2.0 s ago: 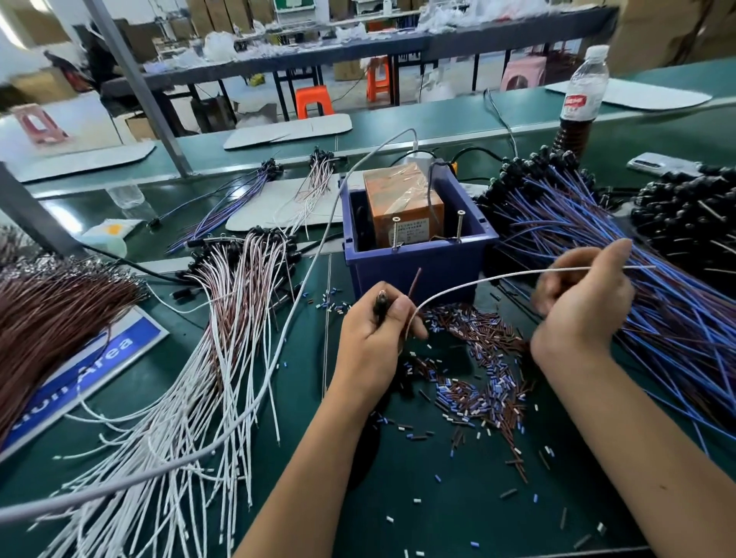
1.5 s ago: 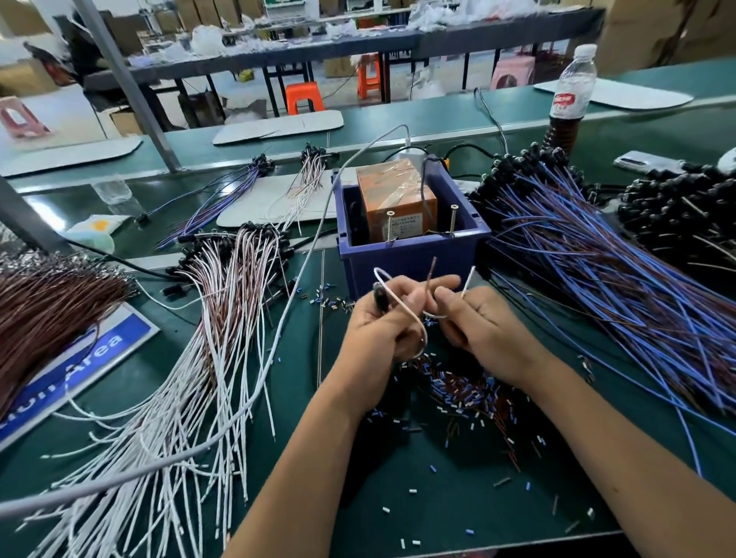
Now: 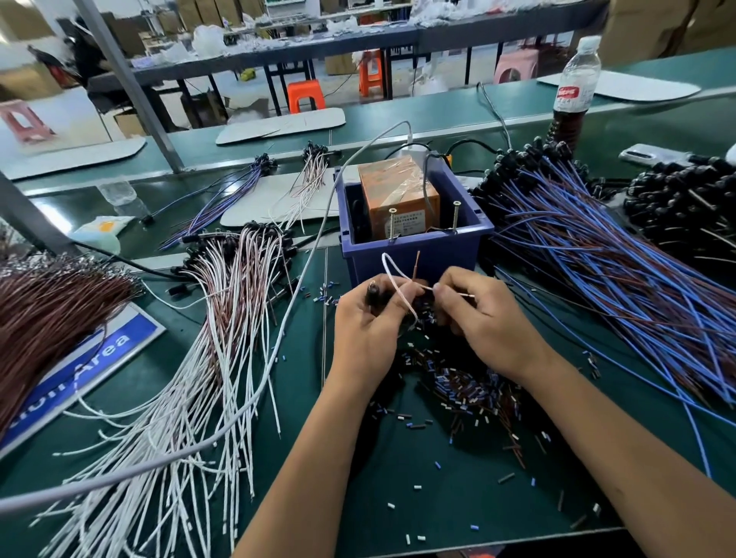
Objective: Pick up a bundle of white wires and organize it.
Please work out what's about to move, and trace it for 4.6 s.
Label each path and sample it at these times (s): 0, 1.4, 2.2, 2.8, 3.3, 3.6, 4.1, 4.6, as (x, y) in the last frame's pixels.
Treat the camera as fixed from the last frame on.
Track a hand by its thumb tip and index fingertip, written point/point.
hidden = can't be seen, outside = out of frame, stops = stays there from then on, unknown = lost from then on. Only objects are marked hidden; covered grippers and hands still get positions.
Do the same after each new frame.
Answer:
white and brown wire with black lamp socket: (403, 297) (374, 281) (397, 261) (428, 283) stops
left hand: (411, 287)/(419, 290) (374, 270)/(387, 277) (353, 269)/(364, 278) (371, 249)/(375, 253) (376, 249)/(383, 246) (374, 251)/(383, 248) (372, 256)/(380, 250) (375, 257)/(382, 244)
right hand: (433, 286)/(441, 313) (427, 295)/(413, 275) (457, 251)/(445, 250) (480, 234)/(468, 239) (467, 231)/(458, 252) (466, 230)/(455, 251) (471, 230)/(459, 246) (469, 222)/(460, 226)

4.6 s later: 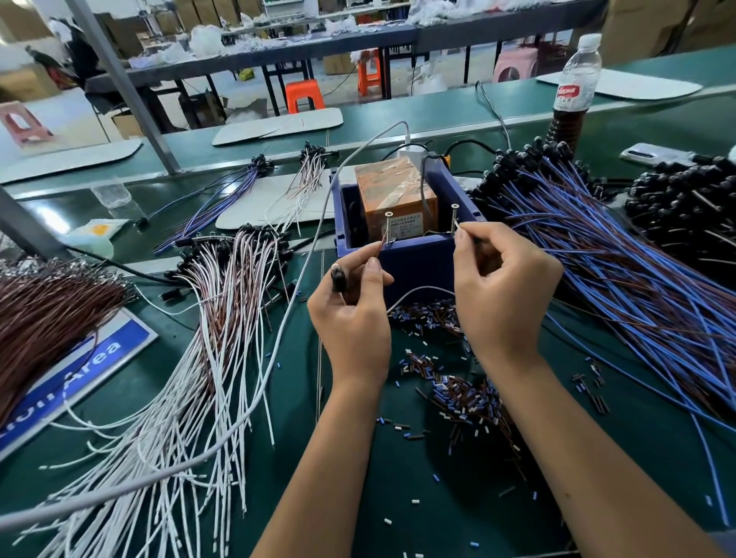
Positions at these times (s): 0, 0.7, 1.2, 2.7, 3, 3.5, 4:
white and brown wire with black lamp socket: (422, 288) (423, 289) (424, 290) (425, 307) stops

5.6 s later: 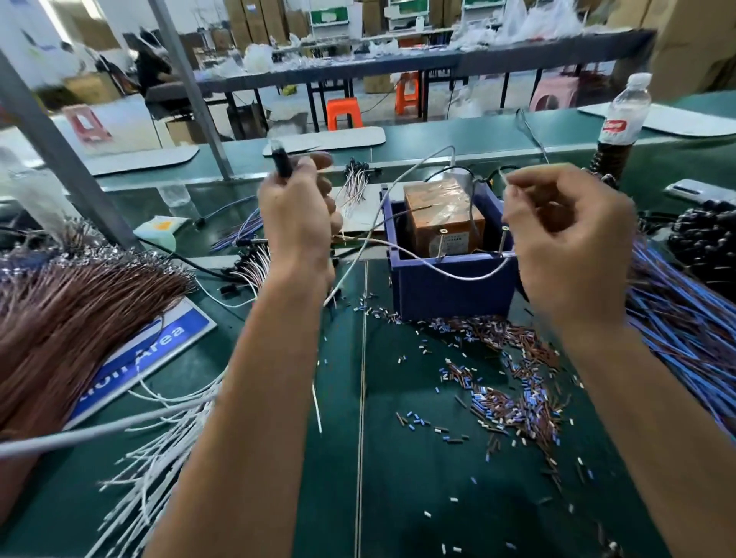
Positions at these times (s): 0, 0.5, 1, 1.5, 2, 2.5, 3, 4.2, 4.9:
white and brown wire with black lamp socket: (431, 265) (291, 168) (341, 154) (341, 189) hidden hidden hidden hidden hidden
white and brown wire with black lamp socket: hidden hidden hidden hidden hidden (318, 246) (310, 187) (500, 309) (506, 309)
right hand: (511, 181)/(505, 180) (270, 89)/(281, 128) (352, 121)/(343, 130) (339, 166)/(352, 168) (326, 243)/(331, 246) (311, 230)/(326, 228) (309, 147)/(306, 114) (470, 310)/(472, 302) (476, 312)/(475, 308)

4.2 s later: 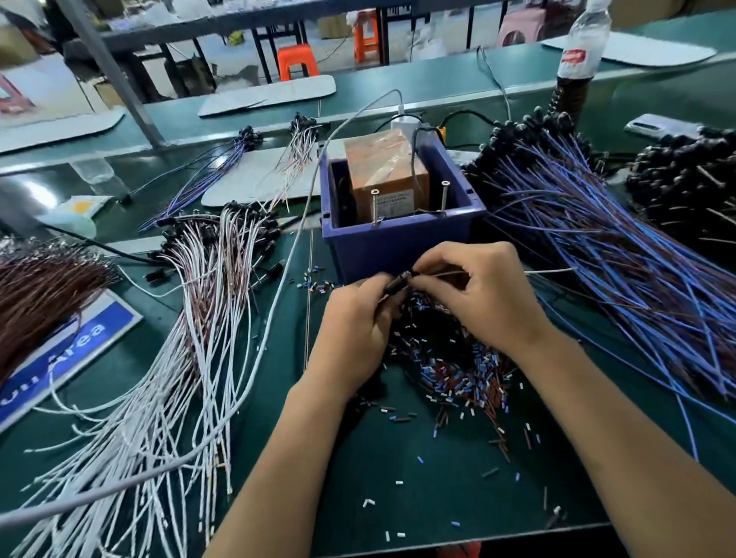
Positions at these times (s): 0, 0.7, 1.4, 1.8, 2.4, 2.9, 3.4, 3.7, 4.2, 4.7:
white and brown wire with black lamp socket: (449, 274) (454, 274) (429, 255) (470, 253) (409, 426) (372, 426) (417, 360) (422, 358) (428, 361) (450, 356)
left hand: (397, 290)/(391, 305) (399, 289)/(390, 309) (377, 277)/(388, 295) (388, 277)/(399, 296) (391, 265)/(417, 280) (385, 261)/(405, 280) (330, 239)/(344, 241) (346, 235)/(352, 232) (361, 232)/(378, 237) (384, 215)/(396, 216)
right hand: (416, 278)/(418, 269) (423, 279)/(421, 275) (441, 251)/(455, 269) (543, 217)/(497, 233) (399, 285)/(412, 339) (423, 263)/(404, 274) (450, 253)/(451, 276) (473, 250)/(479, 285) (455, 251)/(462, 286) (490, 232)/(491, 270)

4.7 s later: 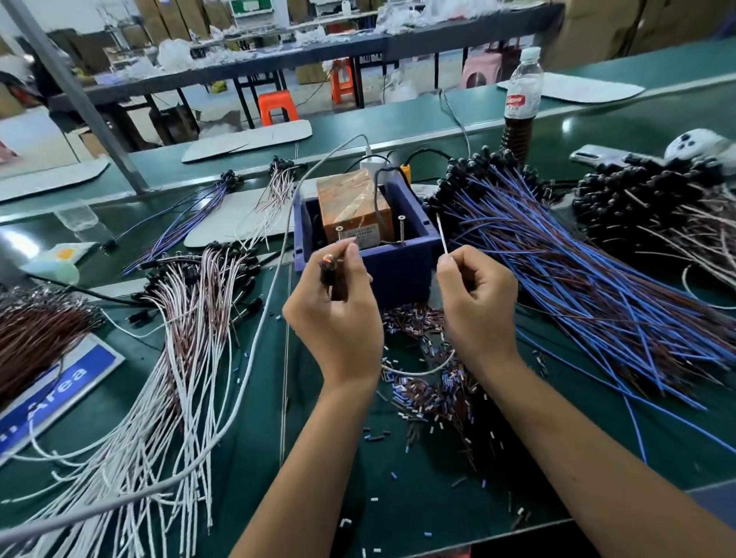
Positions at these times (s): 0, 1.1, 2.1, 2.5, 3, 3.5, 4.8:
white and brown wire with black lamp socket: (414, 374) outside hidden hidden hidden hidden hidden
white and brown wire with black lamp socket: hidden hidden hidden hidden hidden (243, 322) (392, 304)
left hand: (345, 250)/(356, 250) outside (443, 331)/(451, 353) (237, 307)/(233, 305) (215, 269)/(224, 261) (235, 274)/(241, 277) (362, 301)/(364, 277)
right hand: (443, 259)/(446, 292) outside (429, 288)/(433, 293) (260, 333)/(264, 321) (264, 323)/(272, 302) (248, 304)/(268, 308) (379, 274)/(378, 277)

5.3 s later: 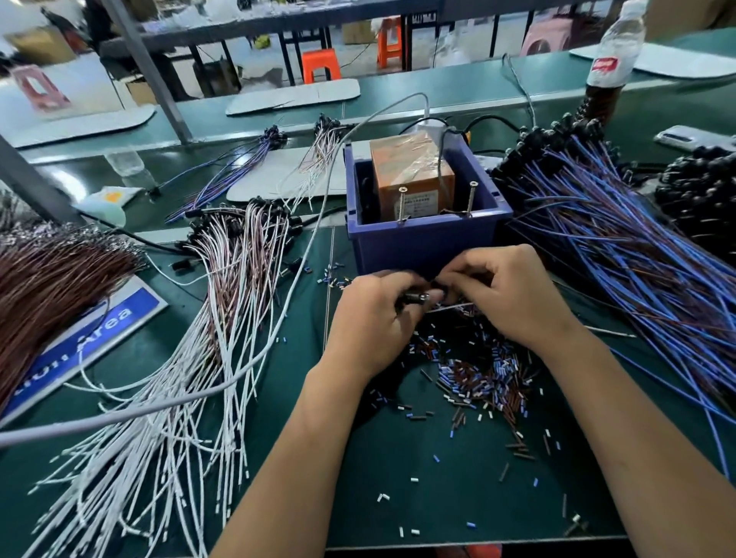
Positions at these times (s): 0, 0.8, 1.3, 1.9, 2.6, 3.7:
white and brown wire with black lamp socket: (454, 306) (464, 281) (507, 262) (413, 419) (428, 417) (460, 377)
left hand: (429, 295)/(426, 285) (405, 290)/(411, 294) (420, 280)/(428, 293) (417, 258)/(446, 259) (424, 266)/(424, 276) (411, 267)/(437, 267)
right hand: (441, 278)/(439, 281) (486, 243)/(493, 240) (590, 231)/(544, 243) (428, 268)/(433, 316) (426, 278)/(434, 309) (525, 222)/(503, 260)

